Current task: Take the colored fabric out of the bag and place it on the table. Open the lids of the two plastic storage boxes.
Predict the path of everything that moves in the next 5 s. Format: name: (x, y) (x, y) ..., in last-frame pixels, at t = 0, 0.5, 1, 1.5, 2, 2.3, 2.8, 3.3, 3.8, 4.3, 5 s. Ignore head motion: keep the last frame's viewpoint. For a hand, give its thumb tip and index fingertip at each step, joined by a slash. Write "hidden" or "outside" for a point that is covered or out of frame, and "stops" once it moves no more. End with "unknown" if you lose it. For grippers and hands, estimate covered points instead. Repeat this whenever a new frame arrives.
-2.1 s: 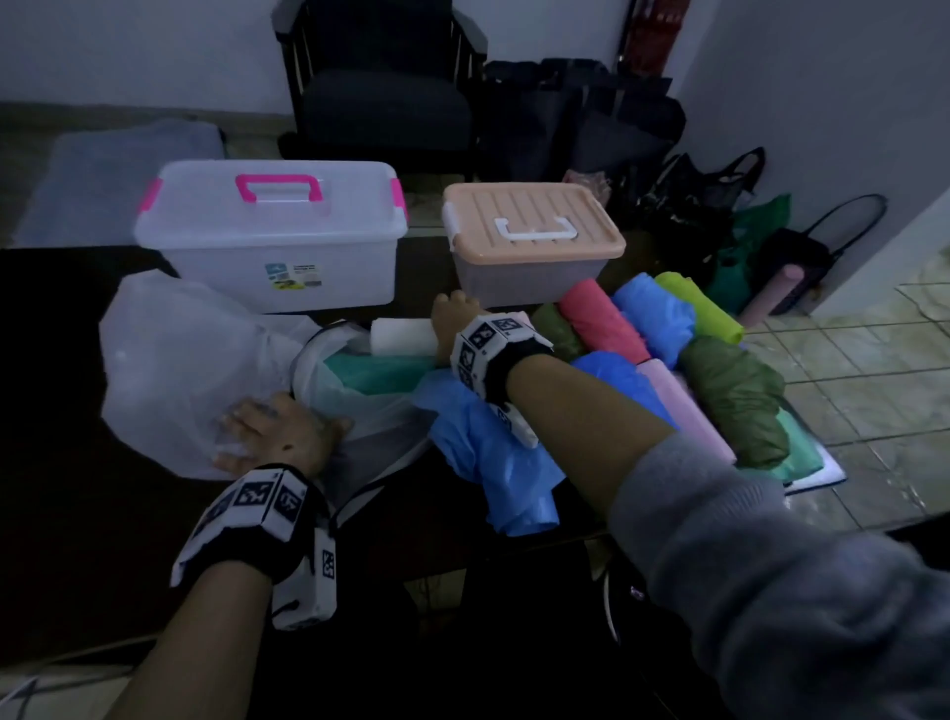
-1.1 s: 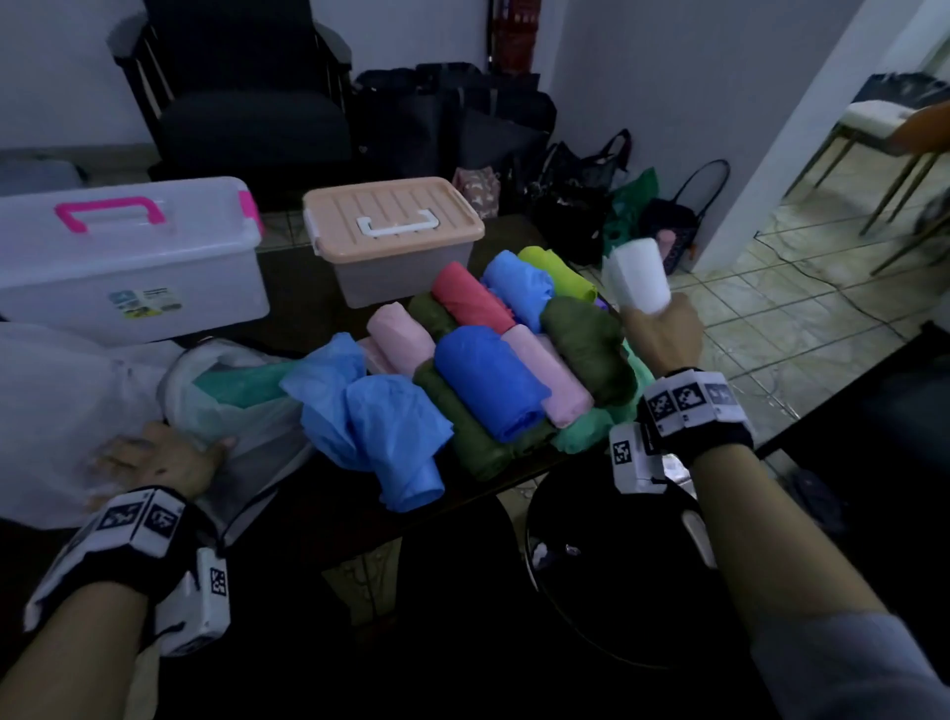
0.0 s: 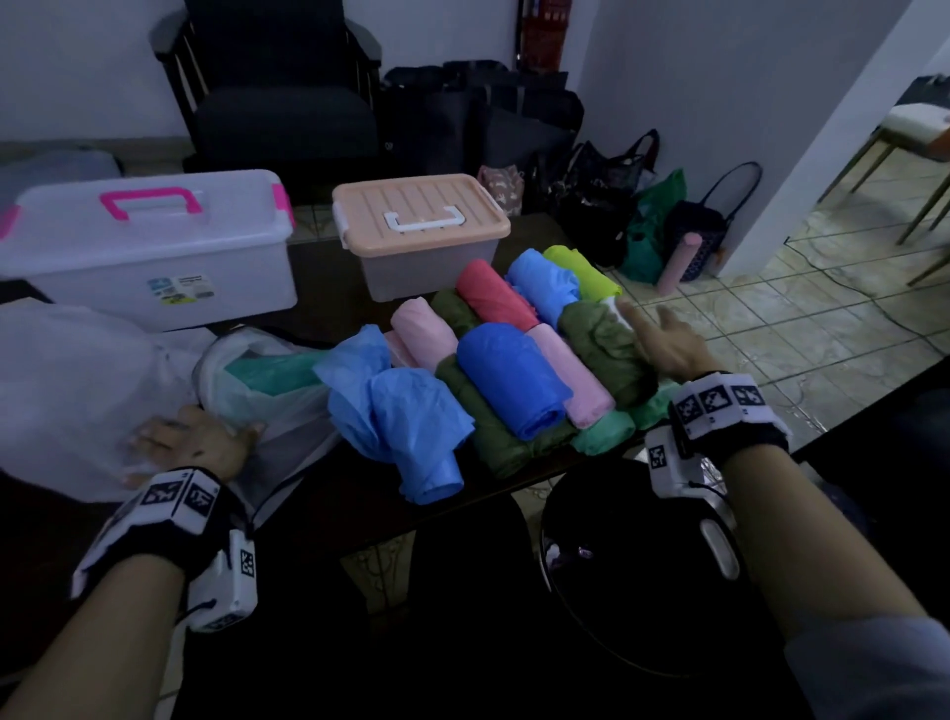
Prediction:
white fabric roll: (617, 312) (643, 338) (643, 338) (643, 338) (643, 338) (643, 338) (643, 338) (643, 338) hidden hidden hidden
teal green fabric roll: (276, 371) (276, 371) (258, 379) (259, 374) (340, 214) (432, 257) (435, 290) (454, 299) stops
white mesh bag: (156, 404) (145, 398) (148, 403) (153, 397) (155, 395) (156, 394) (160, 397) (162, 438) (18, 421) (31, 431) outside
large clear box with pink latches: (160, 285) (160, 285) (160, 285) (160, 285) (160, 285) (160, 285) (160, 285) (160, 285) (160, 285) (160, 285) (146, 269)
left hand: (264, 426)/(178, 423) (250, 427)/(192, 418) (236, 435)/(198, 420) (240, 436)/(193, 419) (234, 433)/(196, 420) (235, 433)/(189, 417) (237, 432)/(188, 413) (240, 573)/(224, 437) (46, 495)/(42, 523) (37, 482)/(39, 418) outside
right hand: (613, 298)/(653, 311) (536, 289)/(537, 276) (279, 389)/(283, 348) (272, 397)/(288, 350) (332, 225)/(347, 233) (427, 277)/(457, 253) (414, 307)/(468, 282) (329, 272)/(343, 236) (77, 434)/(55, 387) (118, 479)/(121, 462) (138, 276)/(121, 233)

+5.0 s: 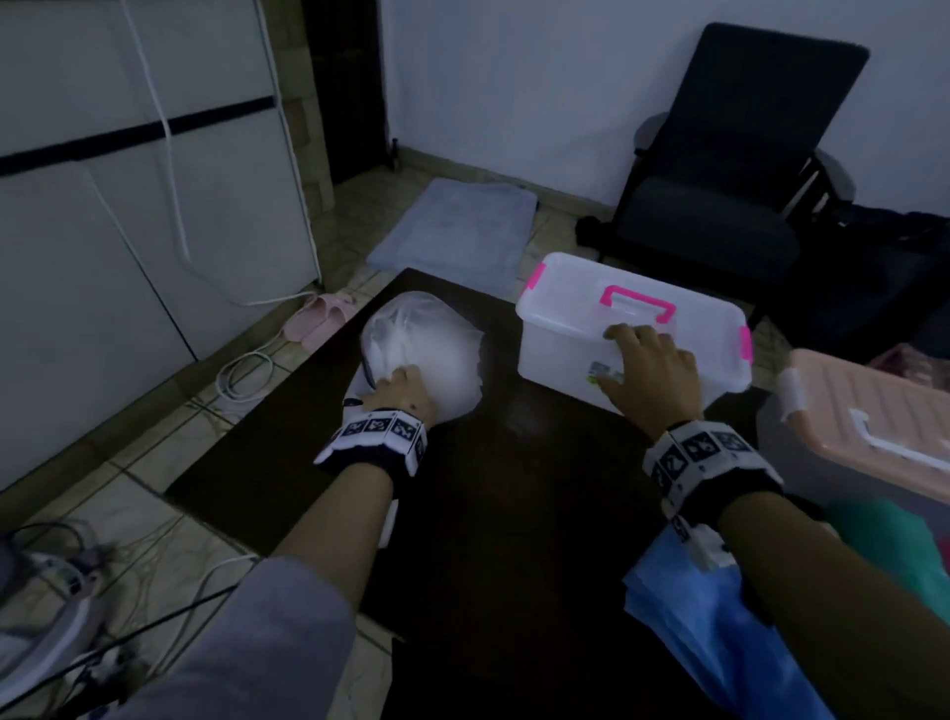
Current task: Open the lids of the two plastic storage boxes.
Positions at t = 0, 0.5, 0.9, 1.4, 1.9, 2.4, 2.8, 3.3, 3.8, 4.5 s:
white mesh bag: (422, 353) (439, 307) (454, 297) (442, 293) (442, 293) (442, 293) (438, 306) (440, 303) (442, 291) (466, 298)
large clear box with pink latches: (616, 368) (612, 407) (612, 439) (602, 447) (607, 441) (624, 420) (622, 428) stops
clear lid with pink handle: (635, 316) (633, 353) (633, 377) (624, 381) (636, 379) (670, 295) (626, 249) (566, 301) (556, 324) (572, 321)
left hand: (429, 401)/(411, 381) (452, 356)/(424, 330) (464, 295)/(439, 285) (512, 322)/(487, 341) (490, 336)/(497, 333) (487, 328)/(485, 330) (434, 315)/(411, 291) (443, 315)/(440, 313) (459, 322)/(448, 321) (518, 228)/(490, 226)
right hand: (605, 369)/(613, 328) (610, 424)/(609, 393) (724, 355)/(713, 344) (768, 422)/(760, 426) (609, 440)/(605, 400) (690, 285)/(674, 268) (655, 191)/(647, 193) (588, 259)/(575, 256) (568, 292)/(554, 290) outside

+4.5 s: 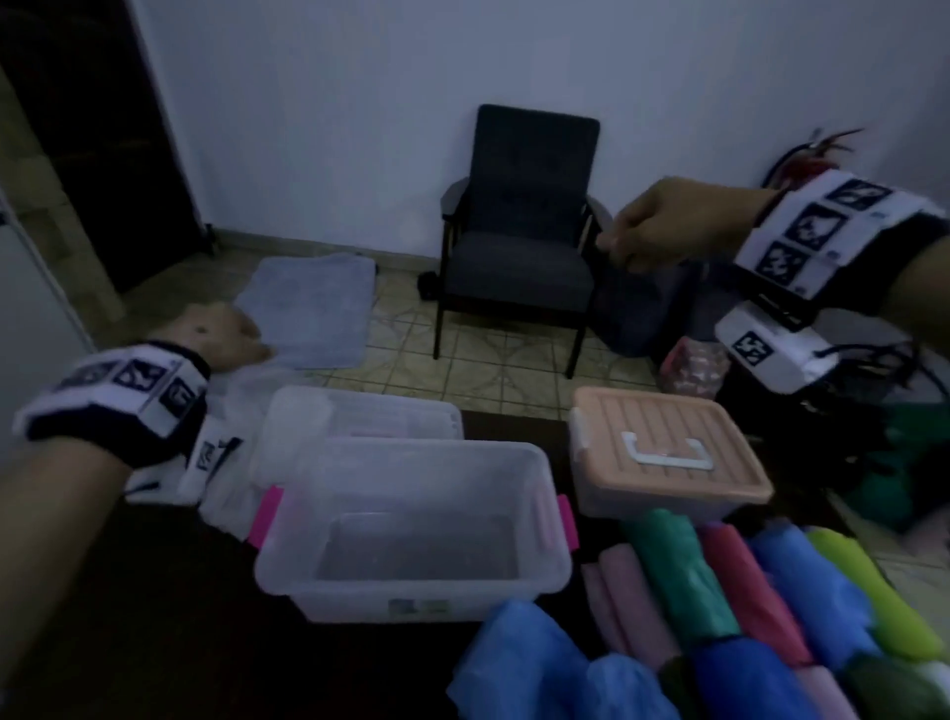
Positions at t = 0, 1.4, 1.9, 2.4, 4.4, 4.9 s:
peach lid with white handle: (668, 444) hidden (648, 446) (664, 442) (748, 475) (767, 495)

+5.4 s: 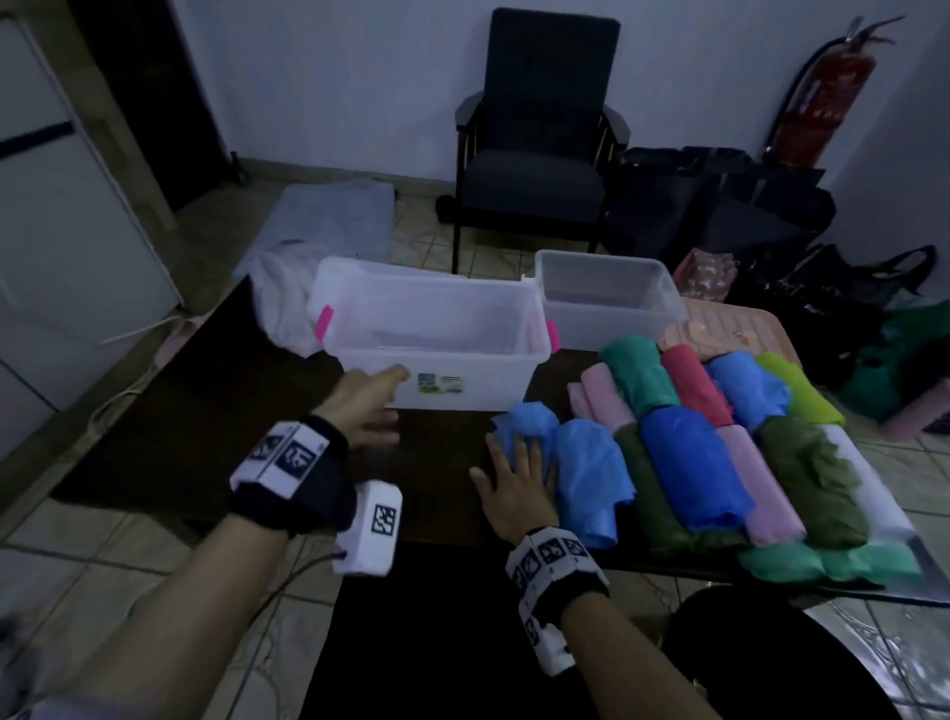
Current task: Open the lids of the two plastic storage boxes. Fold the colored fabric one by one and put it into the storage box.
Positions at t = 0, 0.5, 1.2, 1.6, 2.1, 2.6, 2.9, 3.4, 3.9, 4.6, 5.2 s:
large clear box with pink latches: (436, 338) (436, 336) (361, 358) (344, 392) (329, 388) (306, 388) stops
light blue fabric sheet: (572, 463) (574, 465) (579, 464) (581, 466) (578, 460) (551, 434) (533, 445) (540, 452) (520, 425) (523, 412) (528, 418)
left hand: (412, 370)/(396, 380) (464, 338)/(467, 368) (286, 328)/(290, 346) (306, 407)/(301, 400) (229, 393)/(230, 365) (451, 404)/(464, 377) (495, 486)/(500, 473) (517, 443)/(490, 437) (483, 397)/(471, 378) (502, 365)/(447, 364) (528, 367)/(513, 353)
right hand: (474, 465)/(489, 431) (472, 477)/(487, 449) (476, 458)/(488, 429) (476, 459)/(488, 429) (475, 461)/(488, 431) (527, 422)/(508, 412) (564, 462)/(581, 425) (548, 436)/(522, 422) (601, 506)/(569, 494) (536, 516)/(517, 461) (534, 512)/(511, 463)

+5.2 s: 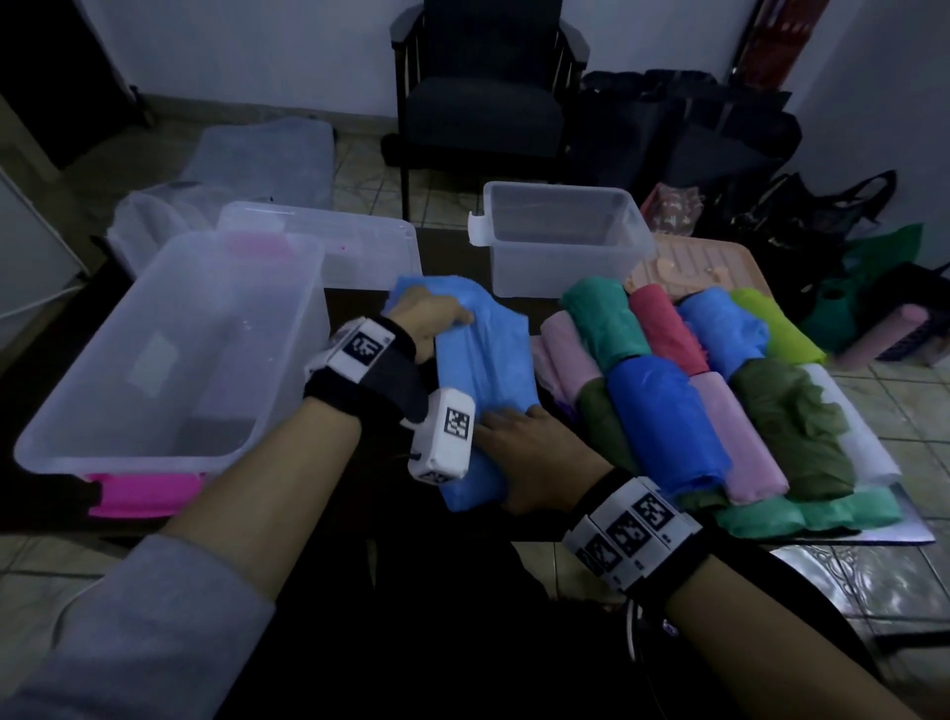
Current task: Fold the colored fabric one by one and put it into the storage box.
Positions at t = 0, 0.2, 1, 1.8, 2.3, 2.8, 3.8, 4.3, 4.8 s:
light blue fabric sheet: (482, 379) (467, 329) (456, 365) (448, 363) (447, 361) (448, 375) (453, 383) (453, 369) (453, 391)
left hand: (475, 320)/(459, 306) (462, 268)/(447, 258) (478, 395)/(476, 354) (471, 382)/(467, 358) (446, 501)/(458, 433) (448, 507)/(462, 448) (452, 486)/(460, 439) (439, 460)/(453, 414) (437, 483)/(452, 432)
right hand: (489, 489)/(461, 435) (478, 490)/(452, 438) (466, 503)/(447, 454) (445, 500)/(444, 455) (451, 475)/(455, 425) (480, 475)/(465, 447) (476, 473)/(468, 453) (466, 446)/(457, 404) (464, 479)/(456, 443)

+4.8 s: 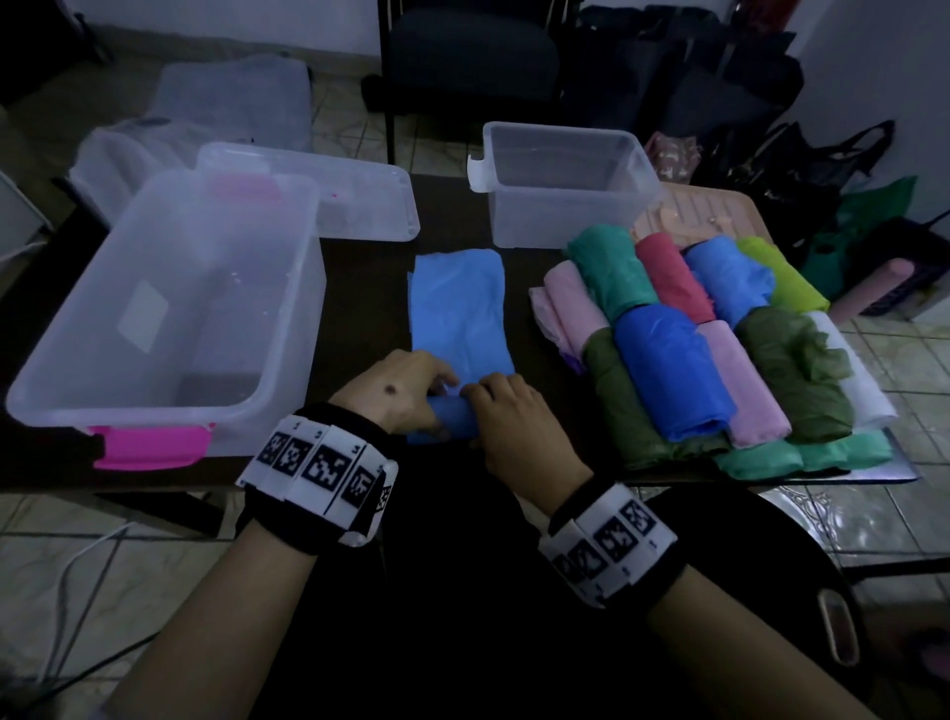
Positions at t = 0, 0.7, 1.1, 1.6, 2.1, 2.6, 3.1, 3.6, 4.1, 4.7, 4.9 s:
light blue fabric sheet: (460, 341) (460, 328) (458, 348) (458, 336) (466, 370) (458, 359) (458, 348) (459, 385) (459, 402) (433, 382) (383, 324)
left hand: (447, 433)/(459, 384) (442, 406)/(457, 365) (454, 411)/(458, 364) (444, 405)/(453, 352) (448, 429)/(461, 390) (442, 399)/(450, 358) (446, 389)/(450, 341) (440, 413)/(452, 374) (434, 418)/(451, 376) (351, 258)/(339, 216) (7, 203)/(25, 241)
right hand: (473, 429)/(464, 395) (475, 411)/(467, 373) (478, 414)/(467, 379) (471, 376)/(469, 345) (471, 437)/(467, 395) (471, 388)/(469, 335) (466, 395)/(461, 335) (477, 446)/(455, 338) (469, 445)/(463, 379) (438, 407)/(445, 363) (381, 340)/(401, 301)

